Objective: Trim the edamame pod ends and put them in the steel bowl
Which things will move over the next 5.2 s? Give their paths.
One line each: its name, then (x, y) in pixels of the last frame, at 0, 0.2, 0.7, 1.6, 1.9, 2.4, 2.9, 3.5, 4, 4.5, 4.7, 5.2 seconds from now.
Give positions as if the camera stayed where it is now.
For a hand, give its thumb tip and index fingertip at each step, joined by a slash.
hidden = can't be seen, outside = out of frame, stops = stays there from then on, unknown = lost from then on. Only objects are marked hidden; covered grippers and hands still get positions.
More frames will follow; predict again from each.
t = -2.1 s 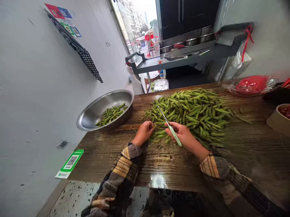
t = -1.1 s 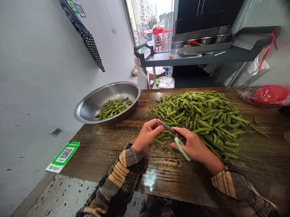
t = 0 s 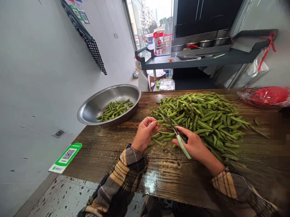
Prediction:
green edamame pod: hidden hidden hidden (164, 132) (161, 127) (162, 125) (163, 128) (159, 123) (161, 122) (163, 126) (162, 126) (150, 126)
left hand: (158, 122)/(155, 122) (157, 122)/(154, 122) (165, 127)/(162, 127) (166, 133)/(166, 132) (163, 127)/(163, 131) (164, 125)/(162, 130) (166, 128)/(163, 132) (159, 123)/(157, 122) (158, 123)/(156, 121) (163, 125)/(161, 124) (162, 125)/(161, 124) (152, 120)/(151, 122)

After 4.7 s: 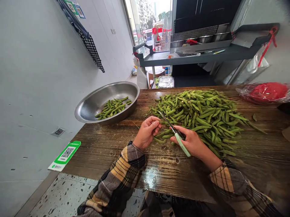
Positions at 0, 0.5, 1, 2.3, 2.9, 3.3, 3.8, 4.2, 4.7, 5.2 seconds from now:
scissors with mint green handles: (175, 133) (178, 128) (177, 129) (175, 131) (174, 134) (174, 134) (175, 132) (175, 132) (179, 127) (179, 128)
green edamame pod: (160, 123) (148, 124) hidden hidden hidden hidden hidden hidden hidden hidden
green edamame pod: hidden hidden (153, 133) (157, 126) (160, 132) (160, 131) (153, 118) (154, 120) (152, 126) hidden
left hand: (161, 122)/(159, 121) (150, 118)/(149, 119) (152, 135)/(152, 134) (159, 123)/(162, 124) (164, 126)/(162, 129) (163, 126)/(163, 128) (153, 117)/(149, 118) (158, 121)/(155, 121) (159, 123)/(157, 124) (165, 132)/(162, 133)
right hand: (171, 138)/(171, 128) (174, 133)/(174, 125) (173, 134)/(173, 127) (172, 136)/(172, 127) (171, 142)/(169, 128) (171, 139)/(169, 130) (171, 139)/(172, 127) (171, 138)/(171, 128) (174, 132)/(175, 124) (174, 132)/(175, 124)

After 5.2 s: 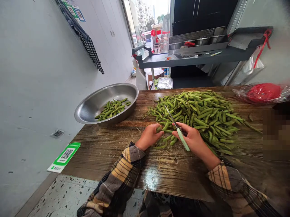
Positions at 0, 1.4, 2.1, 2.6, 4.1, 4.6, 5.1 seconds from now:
scissors with mint green handles: (177, 128) (173, 134) (175, 131) (174, 132) (176, 129) (174, 132) (173, 135)
green edamame pod: (160, 129) (159, 131) (155, 119) (157, 120) hidden hidden hidden
green edamame pod: hidden hidden hidden hidden (160, 139) (152, 125) (153, 126)
left hand: (163, 132)/(161, 133) (163, 127)/(160, 129) (153, 118)/(150, 119) (156, 120)/(153, 120) (161, 144)/(161, 142) (159, 124)/(158, 126) (160, 126)/(159, 129)
right hand: (172, 132)/(173, 124) (169, 139)/(169, 131) (169, 138)/(169, 128) (169, 137)/(167, 132) (172, 133)/(170, 128) (169, 139)/(167, 131) (169, 142)/(168, 131)

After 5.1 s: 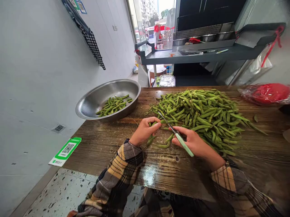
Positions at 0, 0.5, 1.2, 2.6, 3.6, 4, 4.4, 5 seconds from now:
scissors with mint green handles: (175, 133) (175, 134) (175, 132) (183, 125) (177, 130) (175, 132) (175, 132) (177, 130)
green edamame pod: hidden hidden hidden (170, 129) (162, 119) (163, 123) (163, 124) (157, 118)
left hand: (162, 124)/(161, 126) (162, 124)/(161, 126) (160, 121)/(159, 122) (167, 126)/(162, 128) (163, 122)/(162, 122) (166, 126)/(165, 127) (165, 126)/(164, 127) (157, 117)/(154, 118)
right hand: (171, 140)/(170, 129) (171, 141)/(170, 130) (172, 138)/(170, 130) (177, 129)/(175, 124) (173, 136)/(171, 127) (172, 140)/(171, 129) (172, 139)/(171, 129) (173, 136)/(172, 126)

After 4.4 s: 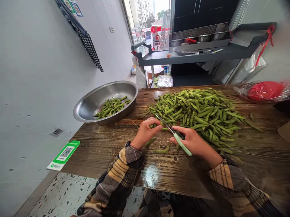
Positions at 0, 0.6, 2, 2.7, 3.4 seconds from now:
green edamame pod: (160, 124) (155, 119) (156, 120) (160, 121) (143, 119)
left hand: (163, 126)/(162, 127) (154, 118)/(152, 119) (157, 119)/(155, 120) (161, 122)/(161, 124) (145, 113)/(144, 117)
right hand: (170, 139)/(169, 129) (171, 137)/(170, 126) (168, 139)/(169, 125) (168, 137)/(170, 125) (172, 132)/(173, 122)

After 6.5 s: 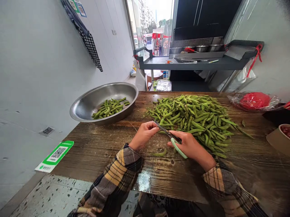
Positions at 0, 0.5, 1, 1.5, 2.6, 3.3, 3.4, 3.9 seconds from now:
scissors with mint green handles: (171, 137) (171, 134) (169, 134) (169, 135) (177, 129) (171, 133) stops
curved green edamame pod: (160, 154) (160, 154) (160, 154) (160, 154) (159, 125) (158, 134) stops
left hand: (161, 128)/(159, 131) (158, 125)/(156, 124) (161, 128)/(159, 127) (158, 125)/(156, 124) (162, 127)/(161, 130) stops
right hand: (168, 143)/(166, 133) (168, 142)/(168, 129) (166, 144)/(166, 129) (167, 141)/(166, 130) (173, 133)/(174, 124) (169, 141)/(168, 126) (169, 141)/(168, 126) (169, 142)/(168, 130)

